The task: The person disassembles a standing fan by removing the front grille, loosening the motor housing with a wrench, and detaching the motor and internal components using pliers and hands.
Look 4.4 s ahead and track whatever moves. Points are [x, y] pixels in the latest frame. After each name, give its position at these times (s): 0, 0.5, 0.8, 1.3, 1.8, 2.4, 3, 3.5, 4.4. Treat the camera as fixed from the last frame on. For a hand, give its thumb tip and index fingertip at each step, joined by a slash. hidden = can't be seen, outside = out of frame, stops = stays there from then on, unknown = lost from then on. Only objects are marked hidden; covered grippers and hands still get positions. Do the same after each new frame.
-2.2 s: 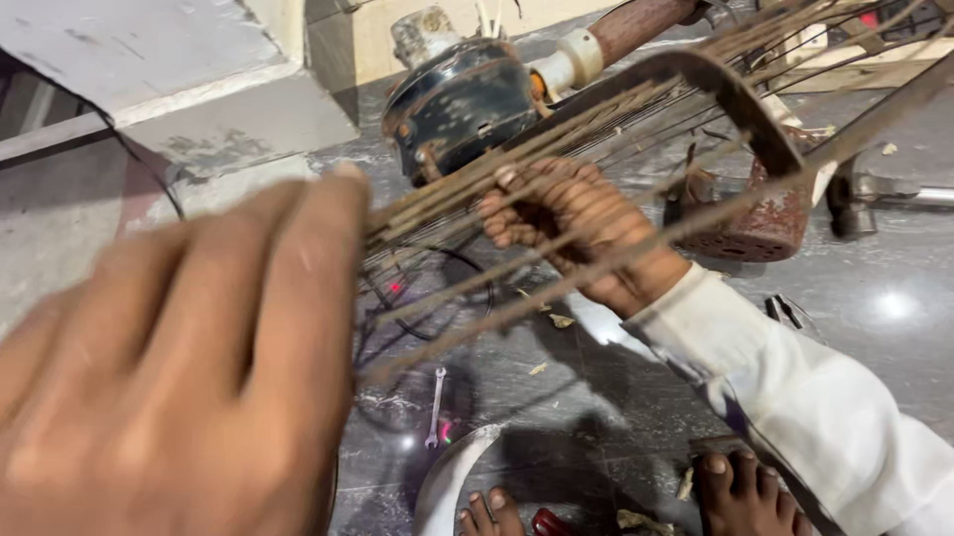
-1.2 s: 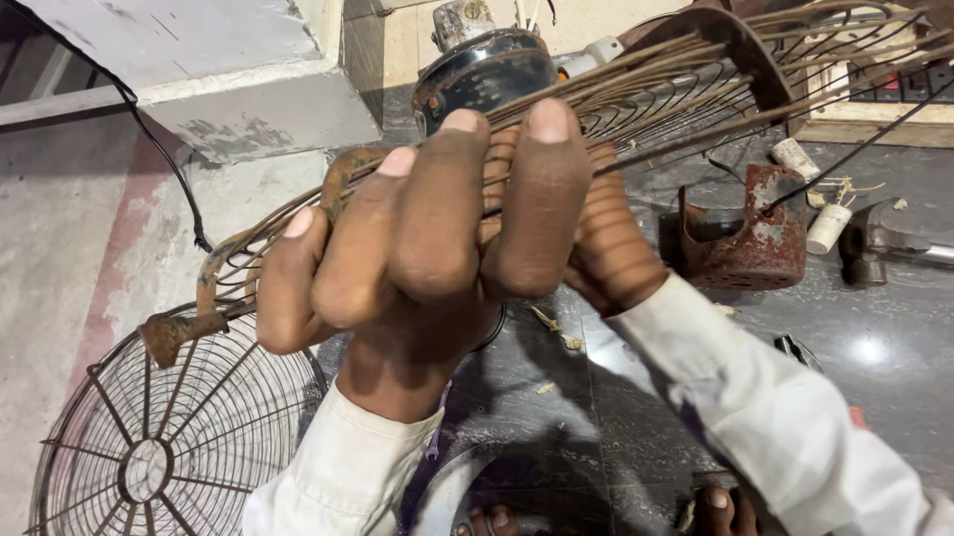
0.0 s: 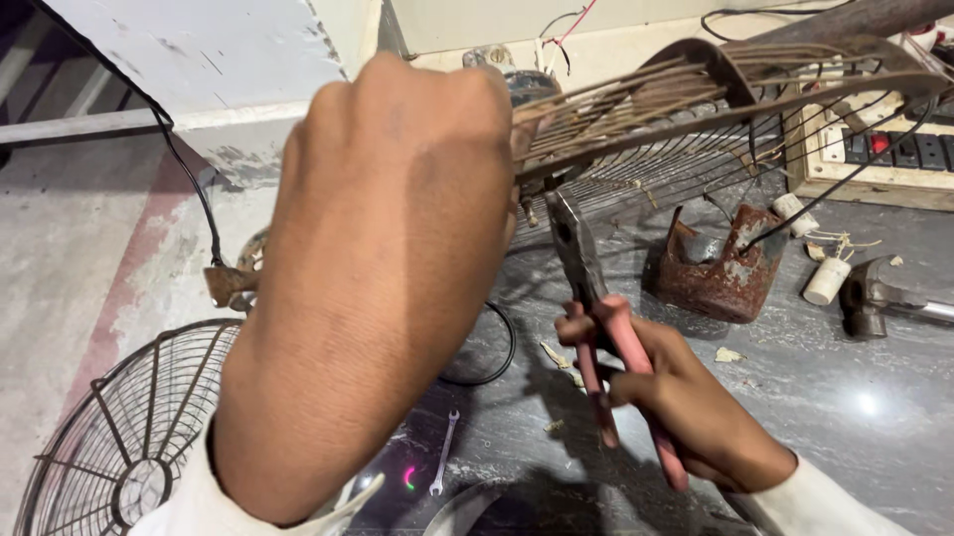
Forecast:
standing fan with rear grille and motor: [529, 171] [534, 165] [545, 164] [534, 165] [538, 163] [593, 146] [575, 183] [563, 188] [564, 272]
red-handled pliers: [599, 320] [578, 300] [583, 294] [638, 425] [618, 447] [612, 428] [789, 450] stops
long thin bolt: hidden hidden hidden [558, 284] [507, 416] [627, 467] [757, 523] stops
rusty motor cover: [718, 268] [718, 268] [718, 268] [718, 268] [718, 268] [718, 268] [743, 247] [840, 266] [948, 344]
black motor end cap with gearbox: [504, 71] [502, 63] [505, 59] [514, 77] hidden hidden [536, 101] [558, 104] [559, 208]
left hand: [446, 134]/[456, 153] [449, 140]/[457, 152] [439, 139]/[460, 155] [425, 122]/[439, 112] [449, 309]/[451, 301] outside [584, 149]/[569, 176] [571, 289]/[552, 266] [557, 413]/[576, 378]
right hand: [616, 400]/[576, 342] [588, 361]/[550, 316] [612, 372]/[571, 308] [682, 522]/[616, 439] [643, 495]/[606, 440] [648, 471]/[620, 431] [744, 309]/[706, 271] [835, 322]/[823, 266] [857, 406]/[826, 351]

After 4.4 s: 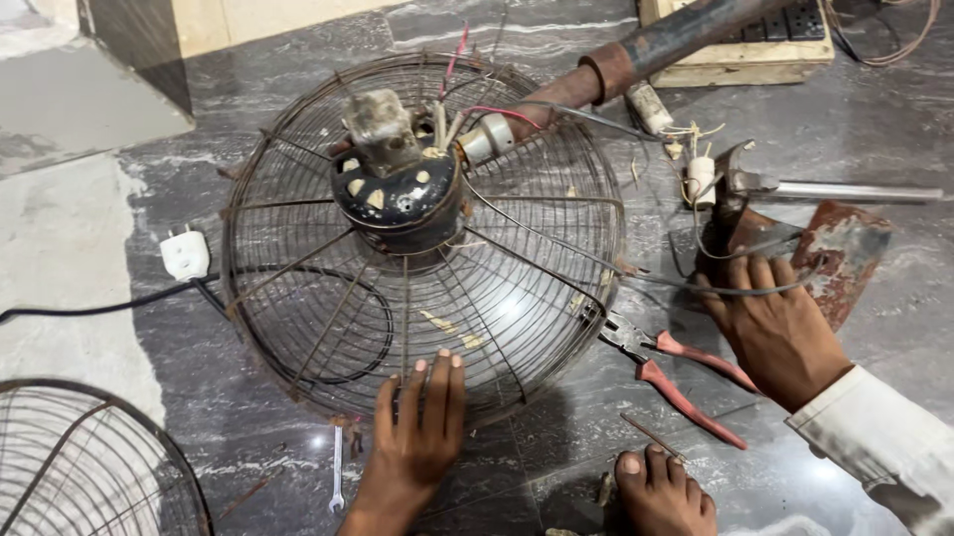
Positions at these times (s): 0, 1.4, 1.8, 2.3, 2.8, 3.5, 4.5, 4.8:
standing fan with rear grille and motor: [417, 238] [424, 250] [424, 250] [415, 260] [426, 265] [422, 256] [419, 247] [415, 248]
red-handled pliers: [663, 365] [663, 365] [663, 365] [663, 365] [663, 365] [663, 365] [654, 385] [643, 381]
rusty motor cover: [805, 261] [797, 420] stops
black motor end cap with gearbox: [391, 161] [405, 193] [405, 193] [408, 203] [418, 211] [412, 203] [403, 195] [395, 189]
left hand: [442, 397]/[454, 357] [391, 441]/[419, 383] [214, 434]/[252, 381] [410, 237]/[347, 138] [415, 227]/[389, 152] [413, 207]/[393, 135] [416, 459]/[443, 411] [418, 455]/[436, 405]
right hand: [729, 313]/[699, 263] [817, 408]/[796, 378] [863, 408]/[852, 364] [715, 287]/[632, 193] [477, 212]/[436, 141] [467, 241]/[413, 206] [640, 386]/[627, 313] [643, 386]/[614, 318]

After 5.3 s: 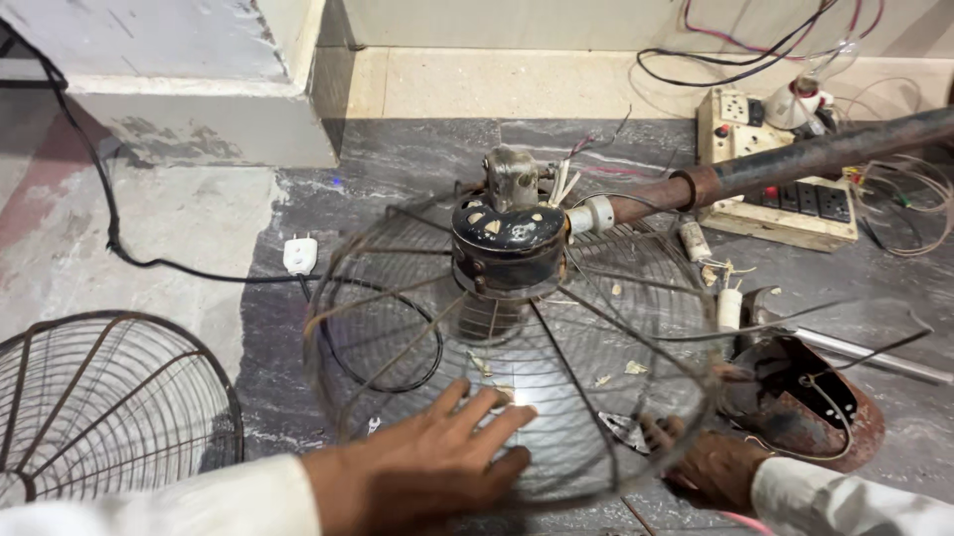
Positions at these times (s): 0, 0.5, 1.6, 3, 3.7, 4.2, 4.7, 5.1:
standing fan with rear grille and motor: [504, 298] [583, 237] [559, 191] [583, 175] [600, 171] [611, 169] [627, 194] [613, 289]
red-handled pliers: [656, 454] [646, 433] [584, 297] [568, 245] [574, 257] [583, 272] [609, 323] [698, 409]
black motor end cap with gearbox: [510, 205] [558, 143] [528, 119] [563, 93] [569, 79] [583, 84] [600, 95] [594, 159]
left hand: [477, 507]/[517, 449] [575, 394]/[647, 206] [393, 44]/[371, 37] [394, 64]/[418, 80] [430, 28]/[433, 61] [434, 28]/[432, 37] [464, 69]/[448, 109] [568, 365]/[539, 357]
right hand: [671, 493]/[651, 419] [684, 473]/[660, 422] [547, 299]/[603, 281] [532, 265]/[583, 246] [536, 256]/[581, 245] [533, 256]/[569, 248] [585, 335]/[617, 321] [705, 436]/[720, 415]

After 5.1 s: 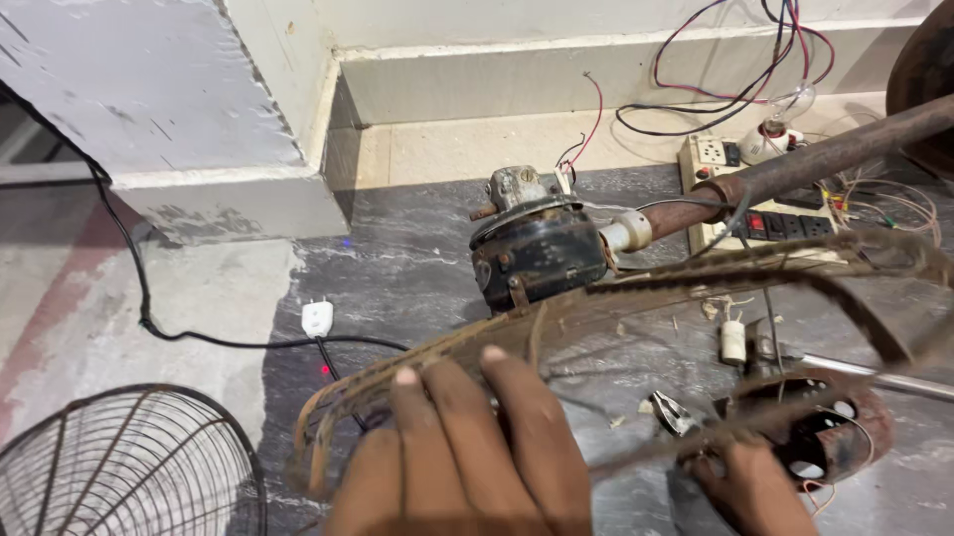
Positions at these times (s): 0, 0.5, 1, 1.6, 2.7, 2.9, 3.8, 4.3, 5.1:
standing fan with rear grille and motor: [552, 313] [559, 384] [511, 343] [504, 373] stops
red-handled pliers: [689, 432] [721, 472] stops
black motor end cap with gearbox: [525, 211] [541, 272] [506, 265] [500, 317] [507, 317] [510, 320] [511, 321] [513, 322] [499, 323]
left hand: [499, 369]/[476, 365] [604, 518]/[583, 491] [472, 535]/[482, 487] [499, 382]/[458, 280] [508, 369]/[485, 283] [510, 373]/[483, 282] [512, 378]/[482, 282] [518, 374]/[486, 278] [514, 338]/[486, 274]
right hand: [699, 459]/[711, 436] [787, 510]/[784, 469] [597, 508]/[567, 461] [568, 520]/[539, 484] [560, 299]/[549, 275] [544, 294]/[525, 266] [528, 321]/[538, 296] [530, 325]/[542, 297] [539, 315]/[537, 292]

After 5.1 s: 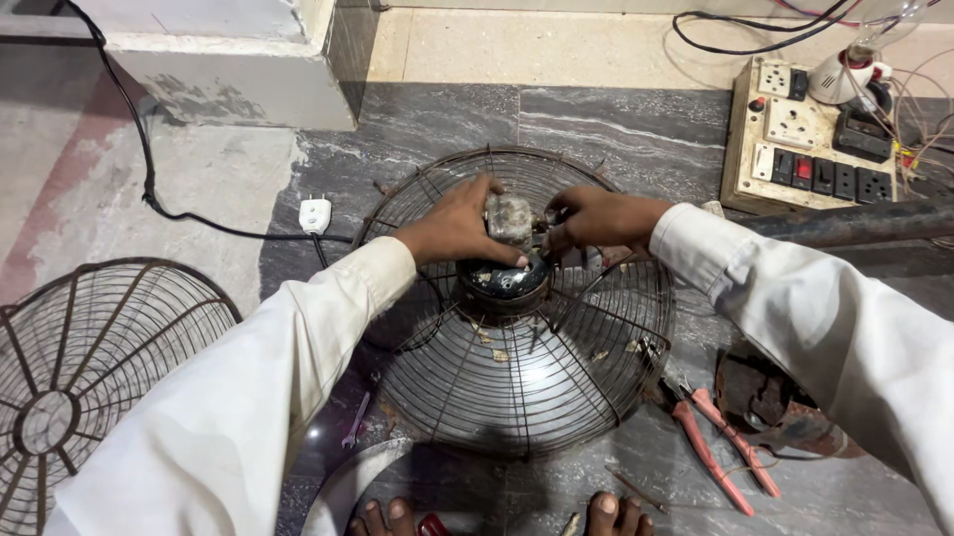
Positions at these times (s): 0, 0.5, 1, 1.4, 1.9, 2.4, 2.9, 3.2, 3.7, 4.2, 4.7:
black motor end cap with gearbox: [507, 249] [512, 259] [512, 267] [504, 273] [505, 274] [504, 269] [501, 273] [501, 267] [499, 261] [495, 253] [526, 194]
left hand: [520, 267]/[502, 192] [521, 277]/[507, 204] [520, 283]/[497, 216] [513, 213]/[494, 233] [525, 219]/[507, 248] [526, 217]/[503, 252] [524, 222]/[500, 248] [524, 211]/[513, 244] [521, 210]/[503, 232] [516, 194]/[496, 211] [550, 158]/[525, 161]
right hand: [550, 247]/[553, 220] [535, 219]/[555, 251] [522, 243]/[552, 262] [509, 241]/[544, 258] [513, 239]/[535, 264] [518, 241]/[543, 268] [517, 244]/[546, 270] [517, 236]/[555, 259] [514, 235]/[554, 265] [507, 211]/[533, 240] [558, 233]/[544, 202]

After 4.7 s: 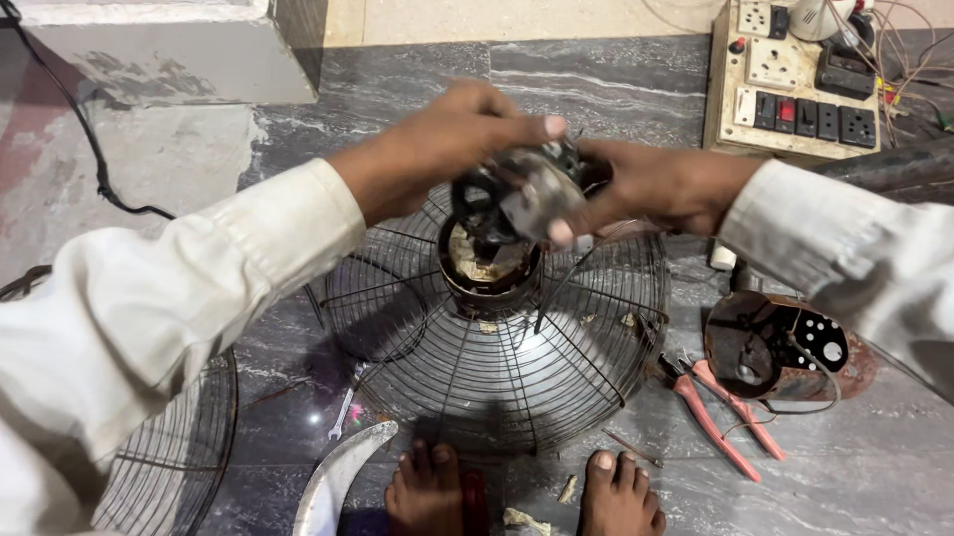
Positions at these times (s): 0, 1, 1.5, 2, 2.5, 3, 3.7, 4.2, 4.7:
black motor end cap with gearbox: [522, 191] [672, 458] [710, 416] [726, 408] [749, 450] [658, 388] [714, 498] [723, 498] [723, 474]
left hand: [548, 152]/[518, 152] [495, 265]/[485, 249] [493, 235]/[500, 212] [489, 204]/[479, 189] [542, 334]/[527, 327] [579, 334]/[578, 335] [497, 247]/[488, 235] [503, 241]/[504, 223] [444, 206]/[417, 174]
right hand: [560, 239]/[542, 193] [729, 521]/[712, 490] [729, 460]/[708, 392] [733, 474]/[718, 372] [714, 421]/[723, 398] [702, 420]/[679, 372] [759, 495]/[747, 466] [772, 505]/[763, 483] [683, 357]/[670, 328]

